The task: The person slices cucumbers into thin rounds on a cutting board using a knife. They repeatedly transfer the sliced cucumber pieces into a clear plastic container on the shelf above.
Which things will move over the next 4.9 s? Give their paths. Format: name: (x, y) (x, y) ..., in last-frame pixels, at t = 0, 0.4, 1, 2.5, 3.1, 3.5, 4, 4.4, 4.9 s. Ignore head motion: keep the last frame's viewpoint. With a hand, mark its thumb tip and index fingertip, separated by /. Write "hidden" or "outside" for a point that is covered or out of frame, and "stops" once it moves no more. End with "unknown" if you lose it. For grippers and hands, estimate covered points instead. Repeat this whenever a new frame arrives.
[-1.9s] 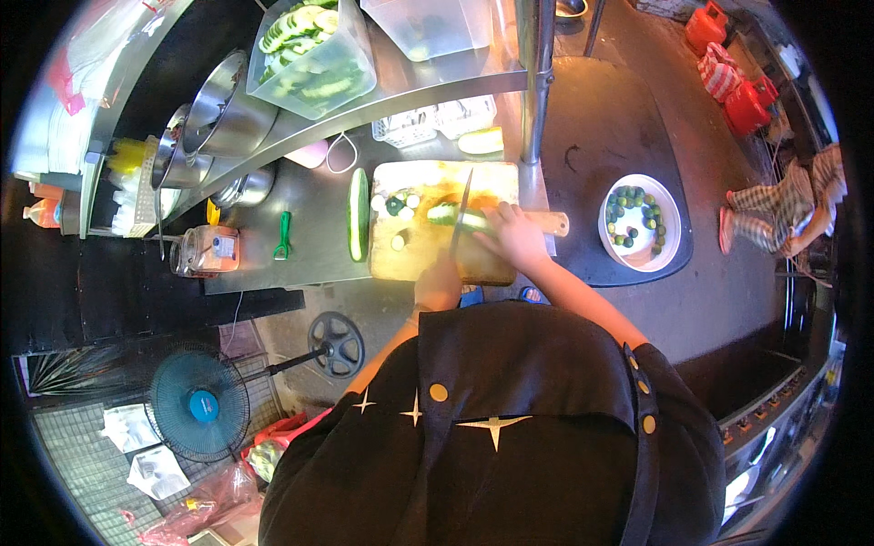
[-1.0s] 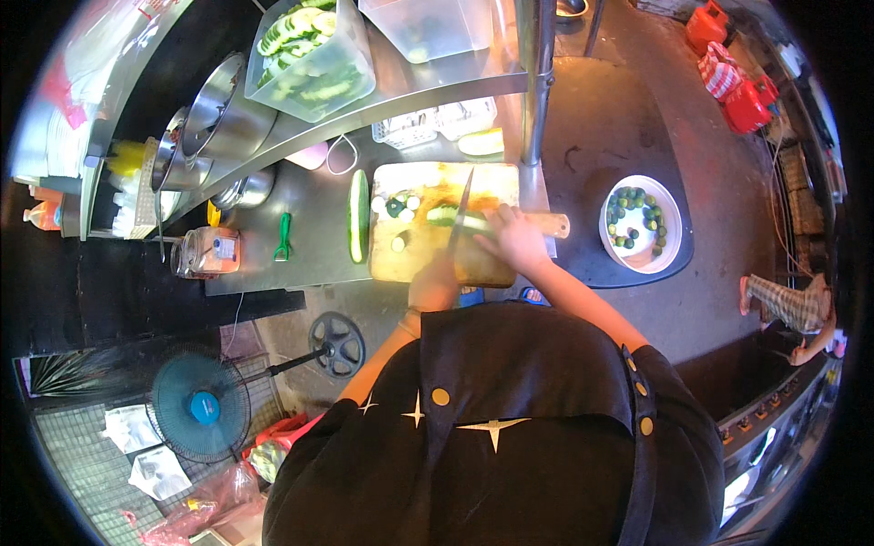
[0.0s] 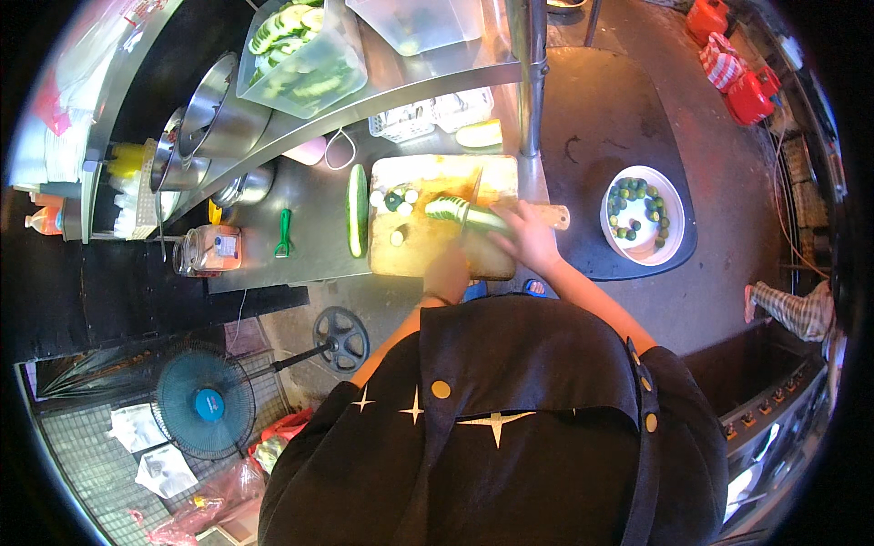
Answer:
striped cucumber: (482, 218) (484, 219) (487, 219) (491, 221) (493, 221) (495, 222) (500, 223) (485, 218) (485, 219)
bunch of cucumber slices: (444, 209) (444, 209) (444, 209) (444, 209) (444, 209) (444, 209) (424, 203) stops
left hand: (464, 250)/(455, 253) (459, 254)/(448, 257) (461, 254)/(450, 257) (470, 248)/(459, 251) (471, 249)/(459, 253) (478, 250)/(468, 250) (456, 234)/(445, 238) (456, 249)/(445, 252) (455, 250)/(447, 253)

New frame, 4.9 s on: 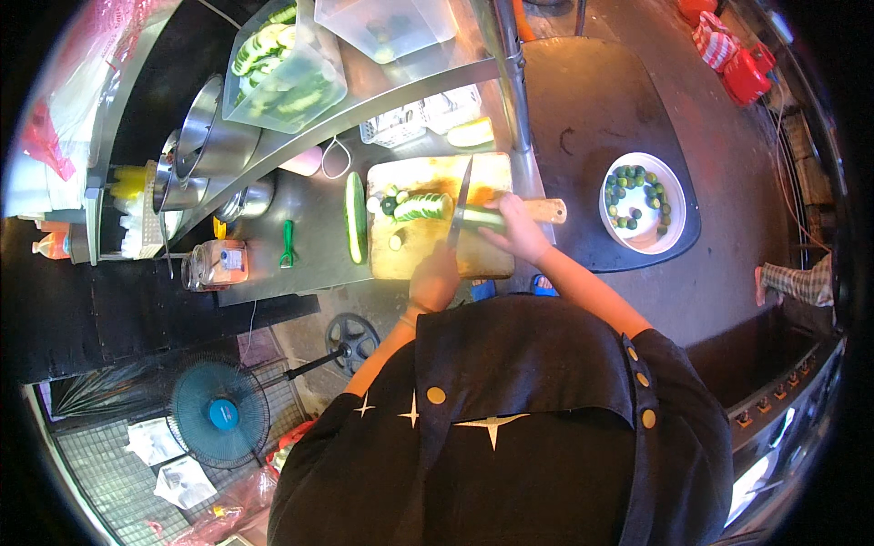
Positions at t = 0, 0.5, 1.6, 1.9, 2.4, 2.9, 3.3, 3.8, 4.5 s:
left hand: (454, 251)/(446, 253) (455, 245)/(444, 248) (460, 249)/(448, 253) (465, 251)/(454, 255) (463, 251)/(452, 255) (471, 242)/(461, 247) stops

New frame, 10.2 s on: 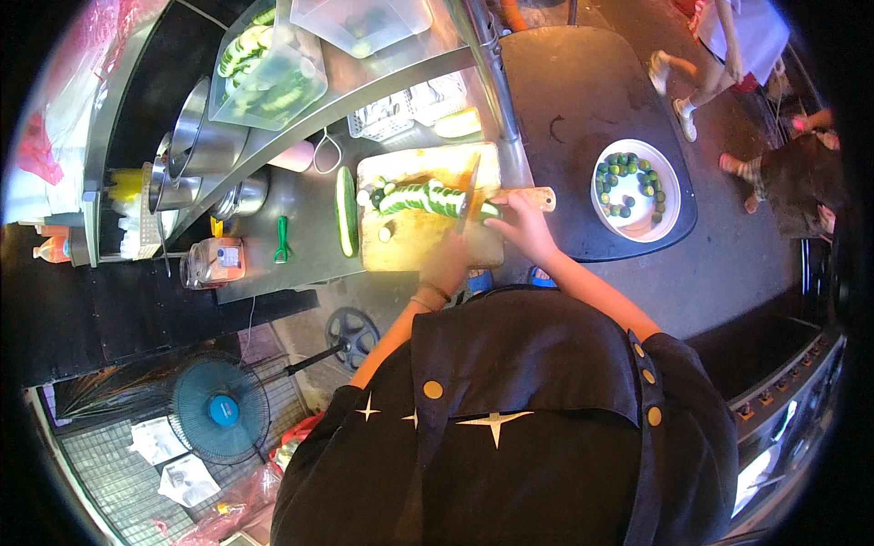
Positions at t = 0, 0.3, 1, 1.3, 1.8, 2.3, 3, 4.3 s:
bunch of cucumber slices: (448, 202) (429, 198) (437, 199) stops
left hand: (465, 239)/(455, 242) (452, 236)/(442, 240) (458, 250)/(448, 254) (467, 232)/(457, 235) (467, 240)/(458, 243) (459, 253)/(448, 259) (472, 244)/(461, 246) (470, 232)/(460, 234)

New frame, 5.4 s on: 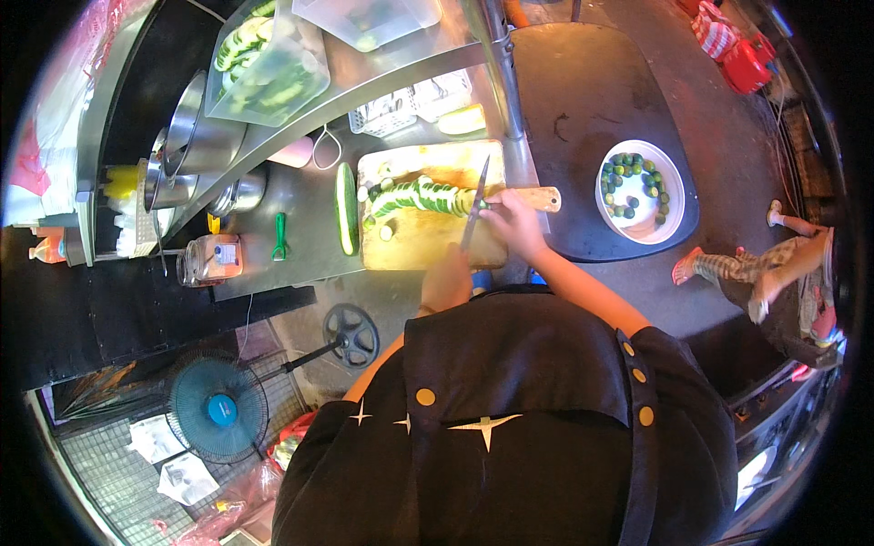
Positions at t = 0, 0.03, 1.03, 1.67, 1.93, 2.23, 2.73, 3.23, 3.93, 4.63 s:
kitchen knife: (475, 209) (475, 208) (421, 193) (348, 246) (349, 250) (349, 231) (368, 237) (374, 245) (358, 262) (361, 258)
striped cucumber: (483, 205) (483, 204) (489, 203) (458, 169) stops
bunch of cucumber slices: (448, 199) (448, 199) (448, 199) (426, 198) (429, 201) (442, 201) (233, 83) (240, 39) stops
left hand: (467, 252)/(457, 258) (467, 252)/(457, 257) (427, 231)/(426, 235) (362, 279)/(368, 291) (360, 281)/(364, 294) (359, 270)/(362, 280) (377, 270)/(375, 277) (383, 281)/(381, 288) (367, 292)/(369, 304) (370, 288)/(369, 296)
right hand: (484, 213)/(491, 205) (484, 213)/(491, 205) (490, 211)/(497, 184) (448, 216)/(441, 175) (442, 215)/(426, 181) (445, 205)/(434, 186) (247, 97)/(215, 71) (232, 11)/(238, 9) (458, 201)/(438, 167) (409, 210)/(400, 172)

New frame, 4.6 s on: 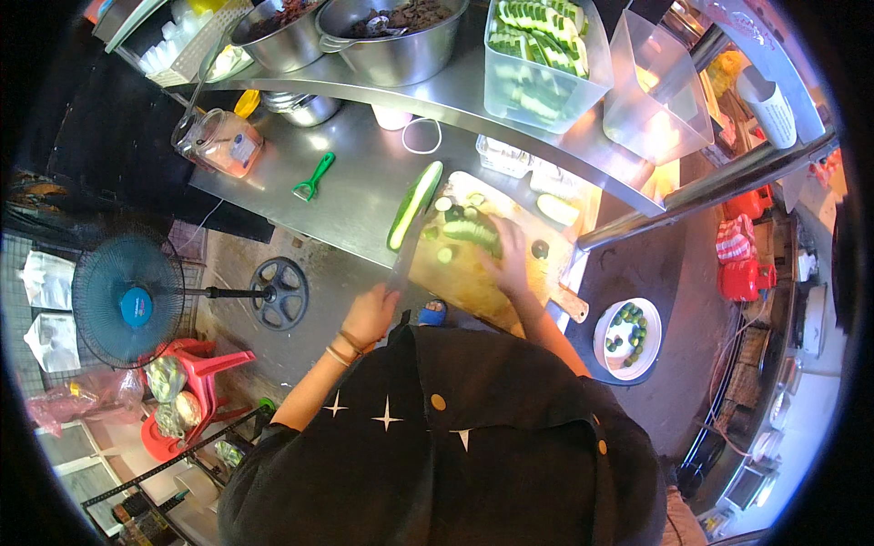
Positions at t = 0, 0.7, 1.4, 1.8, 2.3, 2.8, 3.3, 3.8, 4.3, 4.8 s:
kitchen knife: (403, 261) (402, 265) (417, 258) (411, 259) (388, 253) (381, 258) (391, 256) (405, 256) (381, 262) (381, 259)
striped cucumber: (539, 248) (539, 248) (539, 248) (539, 248) (539, 248) (539, 248) (539, 248) (539, 248) (539, 249) (474, 212)
bunch of cucumber slices: (474, 233) (467, 233) (564, 16) (534, 45) (546, 48) stops
round cucumber slice: hidden hidden (465, 211) (465, 211) (458, 223) (455, 229) (566, 183) (586, 44) (596, 40) (596, 40)
left hand: (397, 293)/(387, 299) (393, 299)/(381, 301) (404, 296)/(394, 297) (404, 292)/(394, 294) (383, 288)/(375, 295) (376, 296)/(368, 307) (384, 290)/(375, 298) (395, 292)/(386, 295) (377, 297)/(369, 306) (372, 301)/(363, 307)
right hand: (476, 250)/(494, 216) (469, 241)/(473, 220) (544, 50)/(550, 6) (531, 81)/(513, 23) (483, 232)/(483, 199) (460, 244)/(456, 220) (551, 193)/(572, 167) (594, 38)/(600, 21) (533, 246)/(543, 224) (480, 215)/(485, 197)

